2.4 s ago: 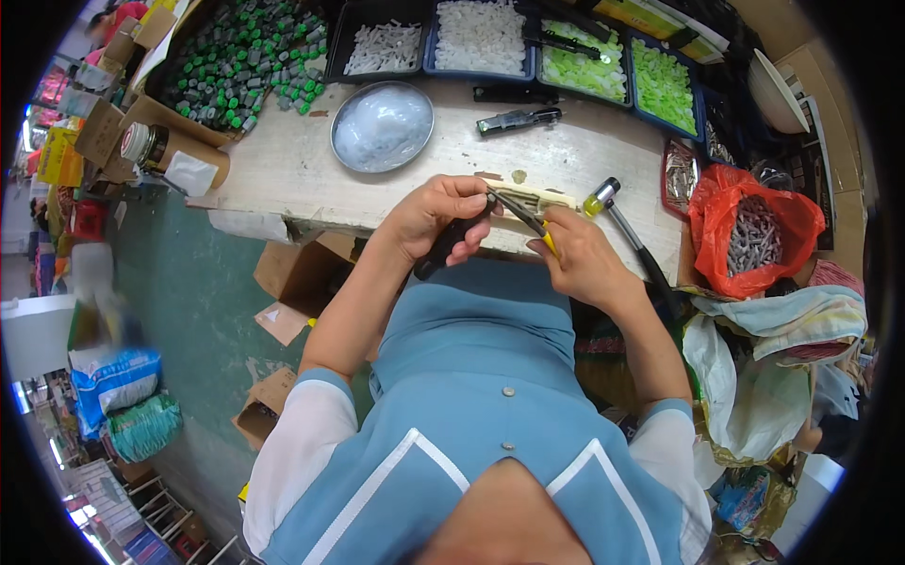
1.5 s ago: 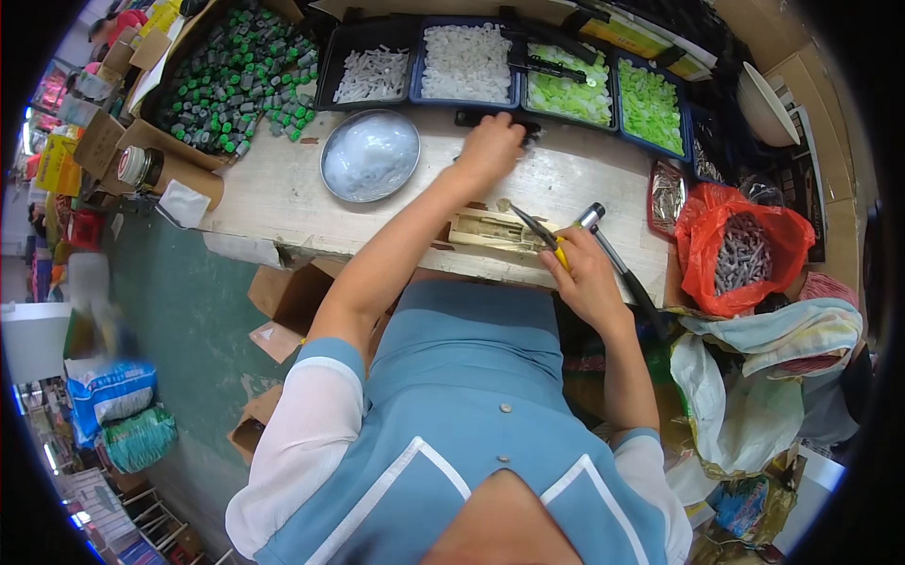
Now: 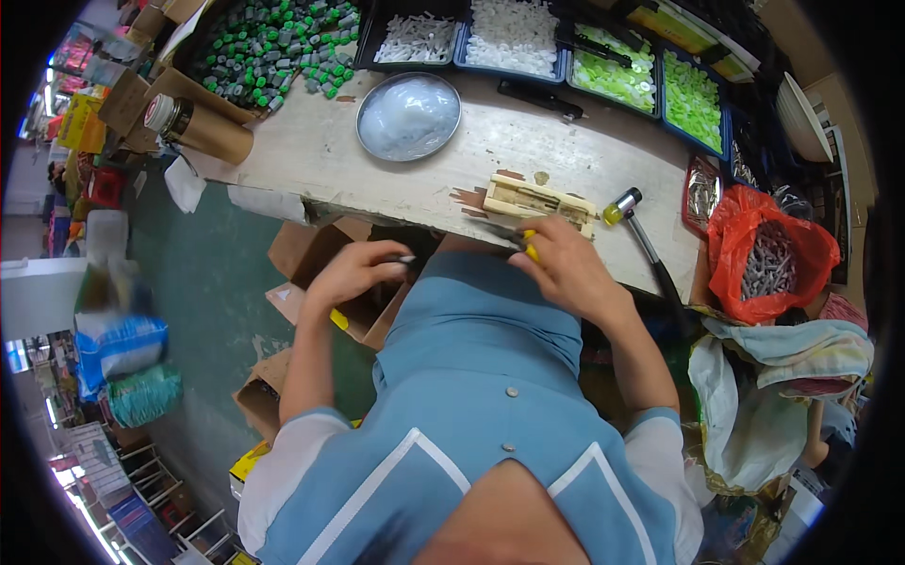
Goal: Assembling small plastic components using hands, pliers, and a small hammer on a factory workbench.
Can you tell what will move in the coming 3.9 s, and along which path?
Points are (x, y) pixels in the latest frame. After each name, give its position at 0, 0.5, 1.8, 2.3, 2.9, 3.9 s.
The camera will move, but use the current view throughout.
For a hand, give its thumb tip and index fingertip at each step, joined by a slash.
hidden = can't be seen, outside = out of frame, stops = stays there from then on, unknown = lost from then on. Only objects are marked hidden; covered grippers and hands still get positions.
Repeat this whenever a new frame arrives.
yellow-handled pliers: (519, 240) (560, 227) (566, 196) (548, 235) (675, 248) hidden
black plastic assembly: (540, 99) (535, 99) (505, 173) (462, 245) (315, 212) hidden
black plastic housing half: (597, 49) (597, 49) (597, 49) (597, 49) (597, 49) (586, 26)
left hand: (397, 268)/(401, 251) (543, 120)/(553, 108) (527, 176)/(525, 157) (496, 210)/(505, 227) (328, 216)/(325, 228) (343, 102)/(333, 90)
right hand: (519, 263)/(534, 254) (554, 250)/(571, 247) (559, 217)/(568, 209) (549, 264)/(562, 254) (671, 257)/(683, 265) (601, 46)/(590, 22)

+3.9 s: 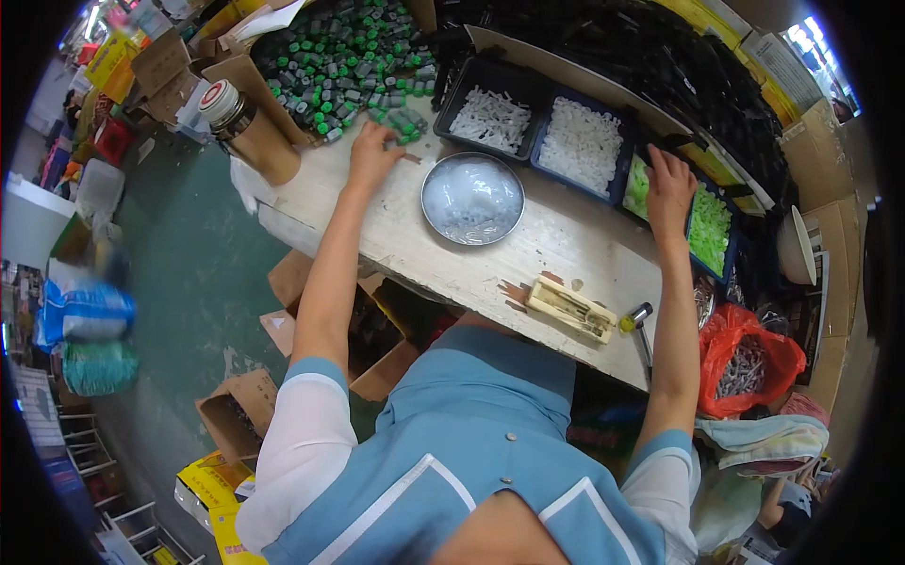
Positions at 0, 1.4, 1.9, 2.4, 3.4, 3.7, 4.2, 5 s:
black plastic housing half: (652, 158) (581, 316) (585, 310) (605, 325) stops
green and grey motor: (387, 136) (550, 296) stops
small white gear: hidden hidden hidden hidden (611, 199) (592, 307) (590, 316) (581, 306)
thin metal pin: hidden hidden hidden hidden hidden (615, 302) (597, 298) (583, 301)
left hand: (401, 152)/(394, 137) (539, 297)/(551, 289) (544, 287)/(544, 283) (592, 171)/(582, 161) (613, 191)/(614, 188) (588, 309)/(595, 297) (587, 320)/(596, 288) (577, 310)/(585, 286)
right hand: (652, 171)/(651, 149) (583, 300)/(576, 290) (581, 296)/(575, 289) (697, 307)/(700, 300) (700, 307)/(701, 299) (621, 305)/(623, 296) (598, 306)/(601, 299) (589, 308)/(592, 297)

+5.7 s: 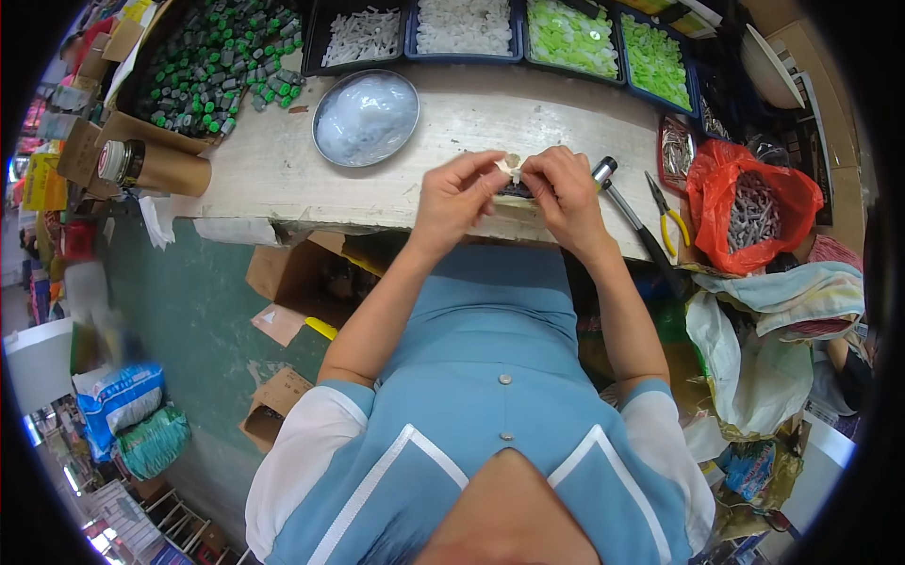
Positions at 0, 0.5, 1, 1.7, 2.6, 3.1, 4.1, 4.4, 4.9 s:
small white gear: (513, 174) (492, 176) (497, 183) (494, 187) hidden hidden hidden hidden hidden
small pale plastic gear: hidden hidden hidden (547, 28) (527, 193) (518, 174) (496, 182) (493, 184) (490, 187)
left hand: (501, 177)/(504, 161) (487, 183)/(490, 166) (494, 177)/(484, 169) (551, 27)/(552, 27) (520, 192)/(532, 187) (506, 169)/(512, 169) (500, 195)/(500, 178) (514, 188)/(514, 169) (646, 81)/(643, 75)
right hand: (528, 180)/(528, 175) (510, 183)/(508, 179) (571, 166)/(576, 162) (601, 175)/(606, 170) (532, 168)/(537, 163) (530, 183)/(529, 172) (575, 183)/(574, 175) (661, 177)/(662, 169) (671, 167)/(672, 162)

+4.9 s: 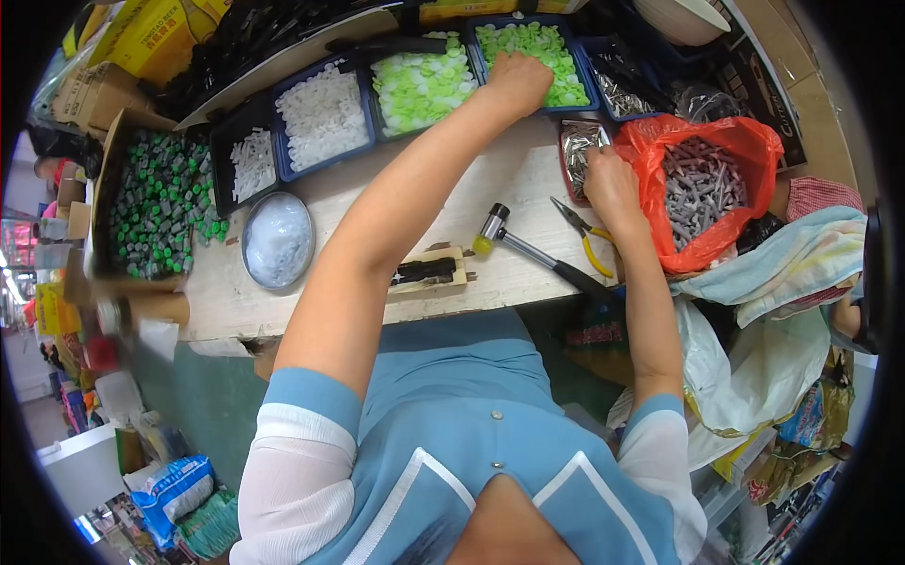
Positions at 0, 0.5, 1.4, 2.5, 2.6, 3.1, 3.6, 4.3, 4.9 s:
small light green gear: hidden (526, 71) (422, 274) (414, 272) (413, 275) (394, 270) hidden hidden hidden
thin metal pin: hidden (595, 158) (427, 264) (416, 267) (416, 271) hidden hidden hidden hidden
left hand: (536, 88)/(532, 83) (524, 74)/(527, 72) (419, 283)/(432, 262) (415, 292)/(404, 265) (412, 289)/(402, 264) (392, 275)/(389, 263) (409, 273)/(405, 269) (421, 268)/(416, 266) (290, 174)/(284, 163)
right hand: (595, 171)/(595, 164) (598, 164)/(596, 156) (435, 259)/(434, 257) (430, 274)/(423, 270) (434, 278)/(426, 271) (430, 270)/(426, 266) (427, 266)/(423, 267) (702, 181)/(703, 171) (688, 177)/(690, 163)

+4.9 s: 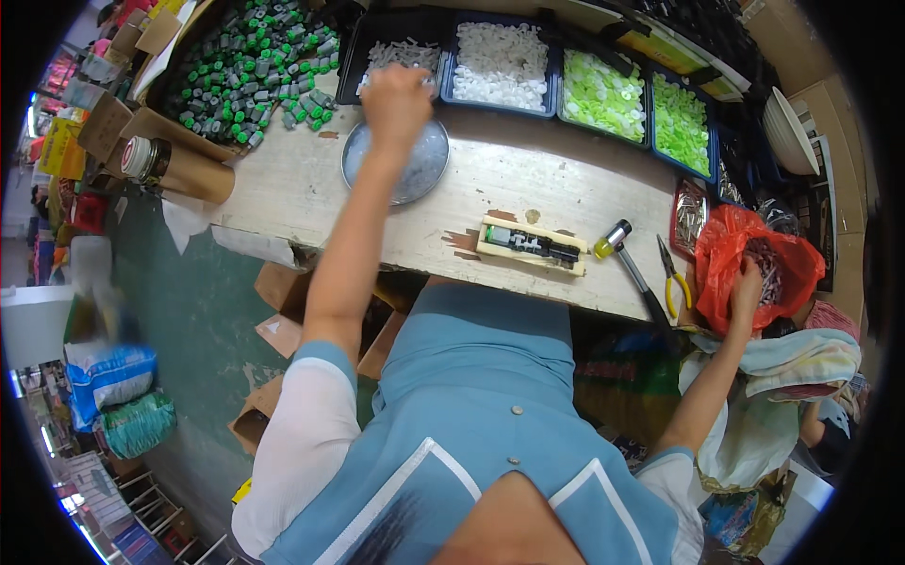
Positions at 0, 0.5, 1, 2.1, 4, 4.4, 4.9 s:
grey plastic lever: hidden hidden hidden (713, 249) (554, 244) stops
small white plastic lever: hidden (411, 48) (351, 71) (378, 180) (520, 235) stops
left hand: (434, 98)/(433, 85) (408, 46)/(407, 38) (362, 73)/(366, 60) (378, 188)/(380, 176) (528, 247)/(534, 226) (529, 248)/(533, 225) (530, 248)/(532, 240)
right hand: (739, 265)/(744, 255) (741, 270)/(745, 263) (740, 256)/(739, 246) (709, 261)/(714, 248) (571, 253)/(573, 251) stops

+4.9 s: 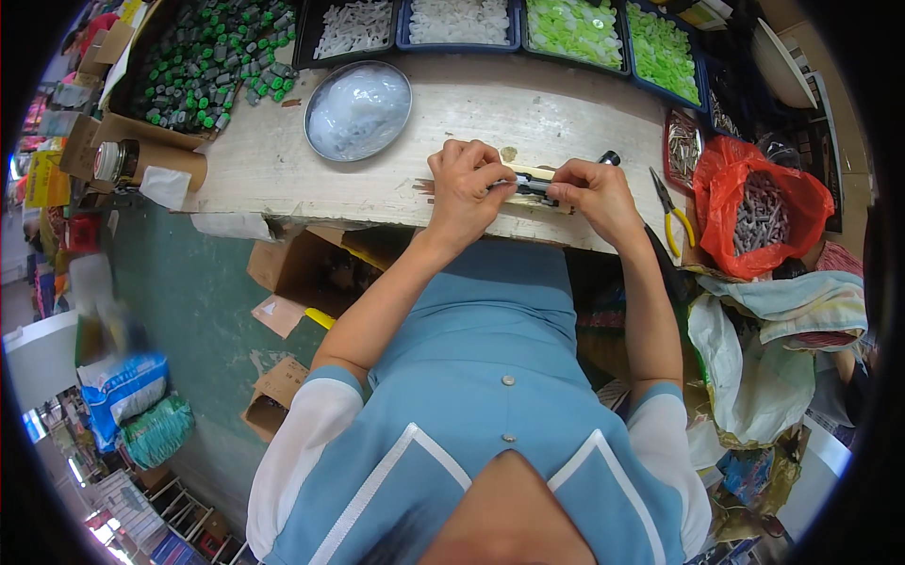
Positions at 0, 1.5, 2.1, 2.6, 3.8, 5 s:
small hammer with yellow tip: (609, 160) (609, 160) (609, 160) (609, 160) (620, 200) (573, 212)
black plastic housing cover: hidden hidden outside outside (522, 181) (520, 182)
left hand: (511, 189)/(512, 180) (506, 194)/(504, 192) (508, 200)/(510, 195) (506, 198)/(506, 191) (472, 189)/(507, 175) (474, 178)/(516, 180)
right hand: (553, 191)/(556, 189) (561, 153)/(574, 154) outside outside (623, 196)/(635, 174) (574, 212)/(582, 207)

